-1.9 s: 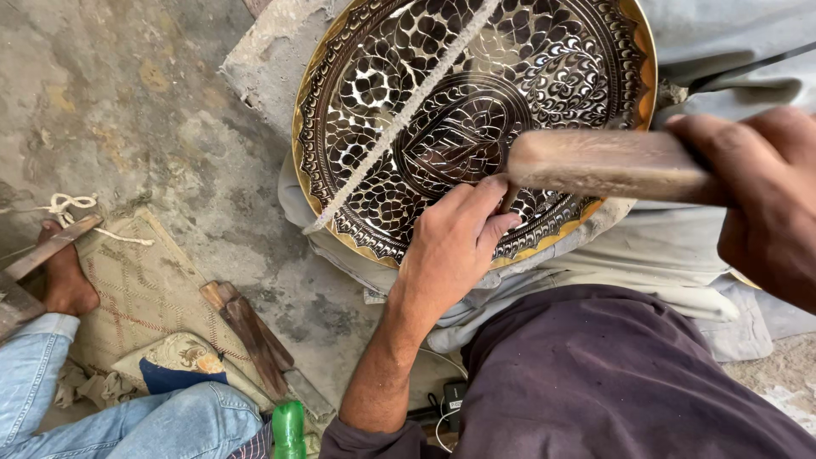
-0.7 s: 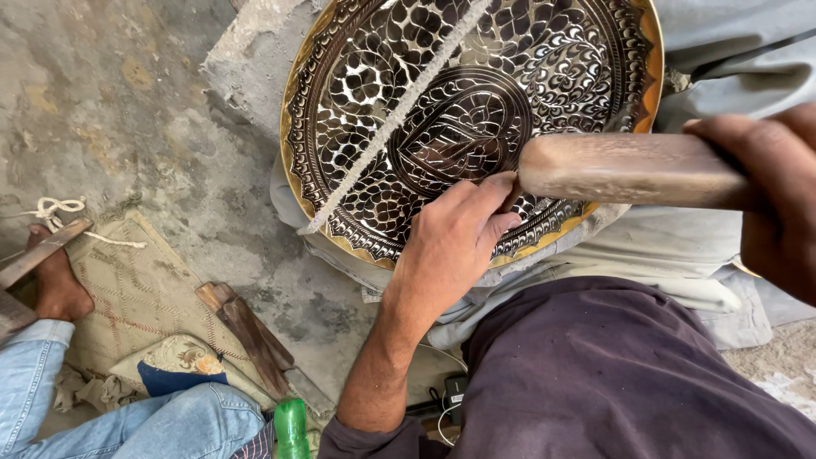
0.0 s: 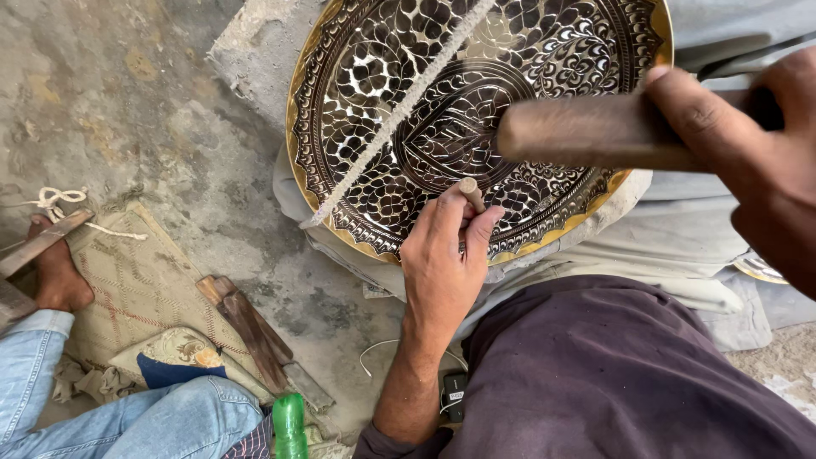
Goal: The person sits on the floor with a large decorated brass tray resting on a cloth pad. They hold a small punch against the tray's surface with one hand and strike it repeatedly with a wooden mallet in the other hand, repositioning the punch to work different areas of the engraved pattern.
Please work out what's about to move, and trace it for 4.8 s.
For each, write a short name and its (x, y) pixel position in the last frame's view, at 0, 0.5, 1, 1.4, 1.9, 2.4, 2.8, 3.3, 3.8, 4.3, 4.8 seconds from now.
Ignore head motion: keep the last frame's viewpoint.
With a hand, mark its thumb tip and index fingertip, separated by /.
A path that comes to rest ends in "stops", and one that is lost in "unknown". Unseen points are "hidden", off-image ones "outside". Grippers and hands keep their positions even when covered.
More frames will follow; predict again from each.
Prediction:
wooden mallet stick: (637, 130) (588, 124) (592, 126) (589, 133) (599, 161) (519, 158) (514, 160) (502, 182) (500, 158) (509, 171) (521, 162)
small metal punch: (473, 196) (470, 193) (476, 201) (478, 194) (464, 205) (451, 216) stops
left hand: (497, 208)/(475, 190) (496, 206)/(473, 190) (499, 209)/(475, 196) (498, 209)/(478, 188) (492, 209)/(474, 190) (479, 216)/(462, 223) (480, 217)/(461, 220) (477, 215)/(461, 219) (482, 217)/(463, 221) (482, 215)/(462, 214) (480, 215)/(461, 220)
right hand: (729, 148)/(655, 64) (693, 120)/(627, 54) (710, 127)/(636, 73) (709, 132)/(638, 70) (702, 149)/(630, 93) (640, 159)/(565, 96) (590, 149)/(540, 93) (600, 159)/(533, 108) (591, 144)/(541, 94) (601, 150)/(555, 94) (607, 160)/(574, 95)

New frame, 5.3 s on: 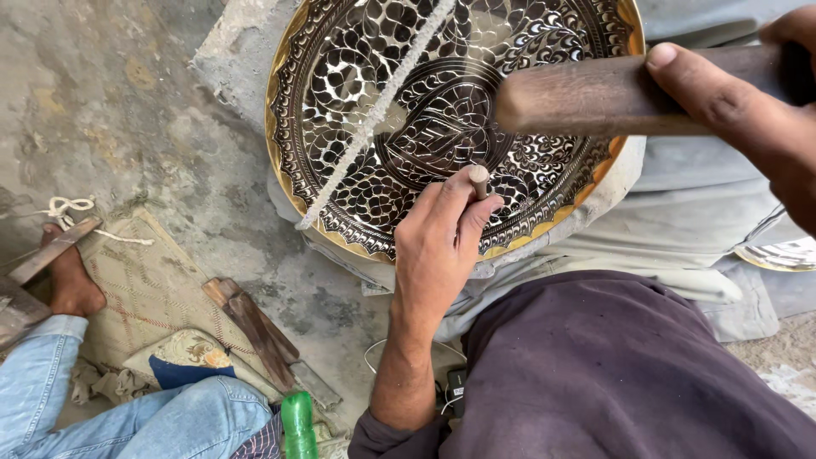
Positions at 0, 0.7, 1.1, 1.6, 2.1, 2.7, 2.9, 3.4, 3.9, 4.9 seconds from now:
wooden mallet stick: (644, 94) (619, 101) (616, 113) (640, 89) (623, 121) (634, 119) (636, 54) (639, 130) (664, 121) (734, 147)
small metal punch: (479, 184) (479, 182) (481, 182) (484, 183) (487, 179) (465, 182) (458, 179) (488, 178) (502, 176) (507, 180)
left hand: (495, 196)/(479, 165) (496, 198)/(481, 171) (494, 198)/(481, 171) (499, 200)/(487, 166) (500, 199)/(488, 165) (486, 191)/(469, 169) (484, 190)/(465, 168) (499, 197)/(491, 166) (501, 200)/(503, 163) (501, 204)/(507, 167)
right hand: (671, 112)/(672, 57) (711, 114)/(646, 48) (707, 127)/(654, 49) (682, 157)/(660, 65) (716, 138)/(675, 66) (718, 111)/(677, 59) (673, 102)/(648, 40) (732, 135)/(689, 75) (676, 171)/(677, 110) (701, 170)/(678, 148)

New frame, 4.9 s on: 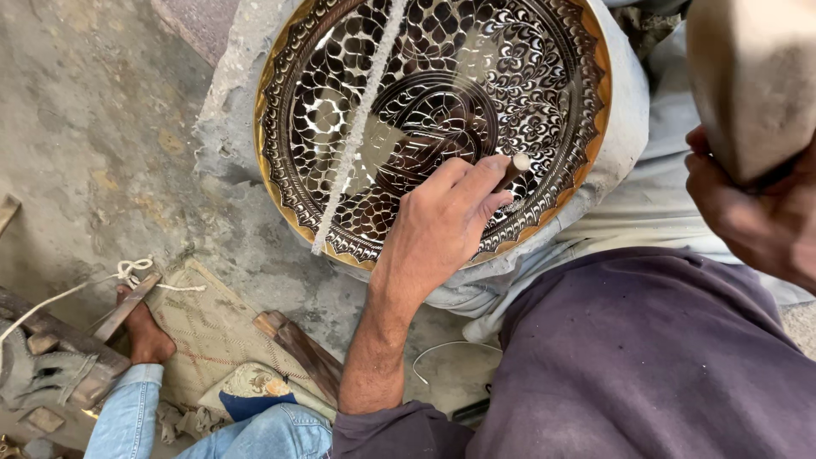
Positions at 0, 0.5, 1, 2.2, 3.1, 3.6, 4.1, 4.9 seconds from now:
wooden mallet stick: (755, 89) (650, 151) (698, 116) (689, 111) (658, 142) (752, 122) (731, 126) (670, 178)
small metal punch: (513, 172) (506, 181) (527, 170) (485, 165) (518, 174) (528, 171) (529, 173) (534, 176)
left hand: (511, 197)/(510, 159) (513, 197)/(512, 159) (517, 201)/(517, 161) (504, 185)/(491, 152) (513, 198)/(515, 160) (515, 200)/(518, 164) (515, 201)/(520, 163) (515, 196)/(528, 165)
right hand: (721, 121)/(692, 103) (731, 162)/(704, 104) (748, 168)/(710, 117) (742, 143)/(708, 95) (725, 148)/(701, 105) (717, 159)/(698, 117) (708, 174)/(693, 133) (663, 152)/(648, 116)

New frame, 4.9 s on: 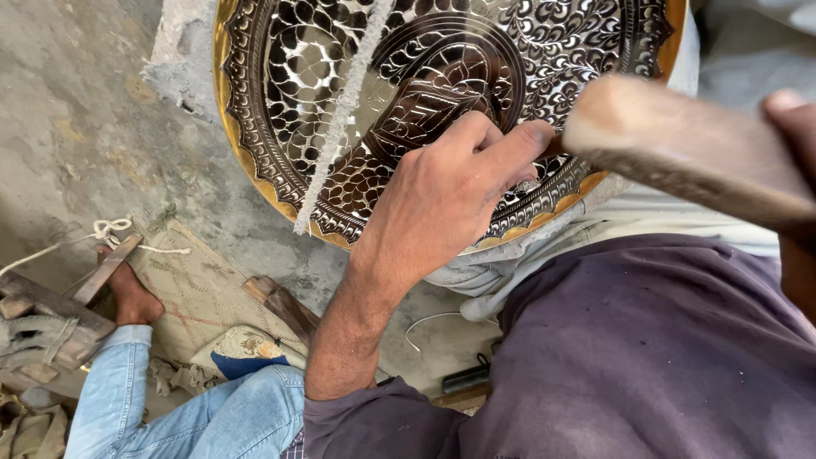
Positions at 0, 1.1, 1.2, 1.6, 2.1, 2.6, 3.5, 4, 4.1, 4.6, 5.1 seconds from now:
wooden mallet stick: (708, 156) outside (810, 117) (733, 102) (749, 111) (811, 175) outside (724, 66) (700, 43) outside outside
small metal punch: (553, 147) (556, 132) (557, 135) (555, 140) (555, 142) (560, 142) (566, 128) (366, 268) (367, 283) (370, 283) (400, 193)
left hand: (529, 169)/(548, 134) (539, 167)/(543, 122) (537, 167)/(543, 124) (536, 170)/(543, 131) (533, 169)/(545, 132) (520, 164)/(545, 128) (535, 154)/(555, 114) (400, 254)/(377, 242) (392, 272)/(369, 258) (391, 273)/(367, 262) (438, 188)/(410, 173)
right hand: (702, 125)/(694, 81) (730, 155)/(733, 115) (733, 156)/(738, 115) (735, 158)/(745, 121) (736, 163)/(749, 126) (735, 172)/(754, 137) (731, 167)/(760, 137) unknown

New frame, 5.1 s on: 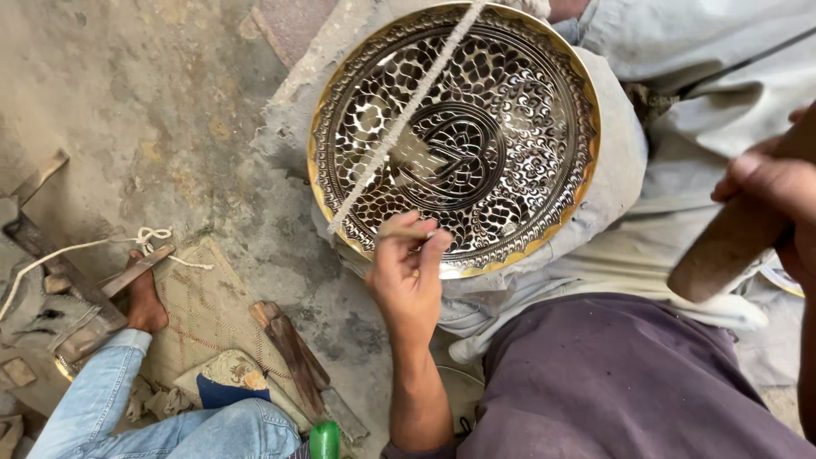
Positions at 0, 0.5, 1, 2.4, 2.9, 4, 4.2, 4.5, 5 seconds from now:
wooden mallet stick: (759, 210) (682, 155) (654, 159) (637, 179) (647, 164) (633, 160) (619, 145) (623, 115) (607, 157)
small metal punch: (411, 233) (499, 178) (495, 182) (498, 188) (504, 181) (482, 190) (483, 187) (482, 188) (476, 200)
left hand: (442, 234)/(421, 219) (508, 195)/(503, 159) (505, 195)/(501, 164) (504, 205)/(504, 172) (502, 202)/(504, 171) (497, 202)/(485, 174) stops
right hand: (732, 178)/(741, 157) (713, 188)/(719, 114) (675, 169)/(672, 102) (693, 209)/(675, 127) (698, 213)/(678, 138) (705, 160)/(663, 106) (712, 157)/(650, 97) (684, 150)/(633, 91) (718, 160)/(652, 94)

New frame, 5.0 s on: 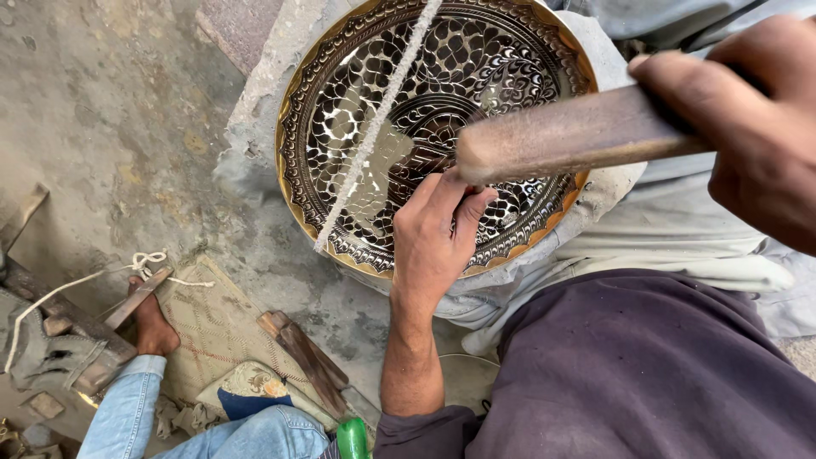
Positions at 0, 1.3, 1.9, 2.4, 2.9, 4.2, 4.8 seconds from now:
wooden mallet stick: (609, 129) (645, 116) (767, 83) (599, 96) (554, 124) (545, 130) (572, 142)
small metal punch: (472, 189) (487, 177) (503, 157) (460, 200) (464, 205) (465, 199) hidden
left hand: (492, 188)/(478, 161) (497, 192)/(488, 160) (505, 183)/(499, 146) (486, 199)/(469, 189) (485, 197)/(470, 189) (481, 200)/(467, 194) (486, 199)/(467, 185)
right hand: (735, 118)/(656, 52) (751, 134)/(690, 80) (713, 133)/(667, 81) (649, 109)/(624, 61) (668, 90)/(560, 52) (611, 71)/(600, 74) (662, 92)/(641, 83)

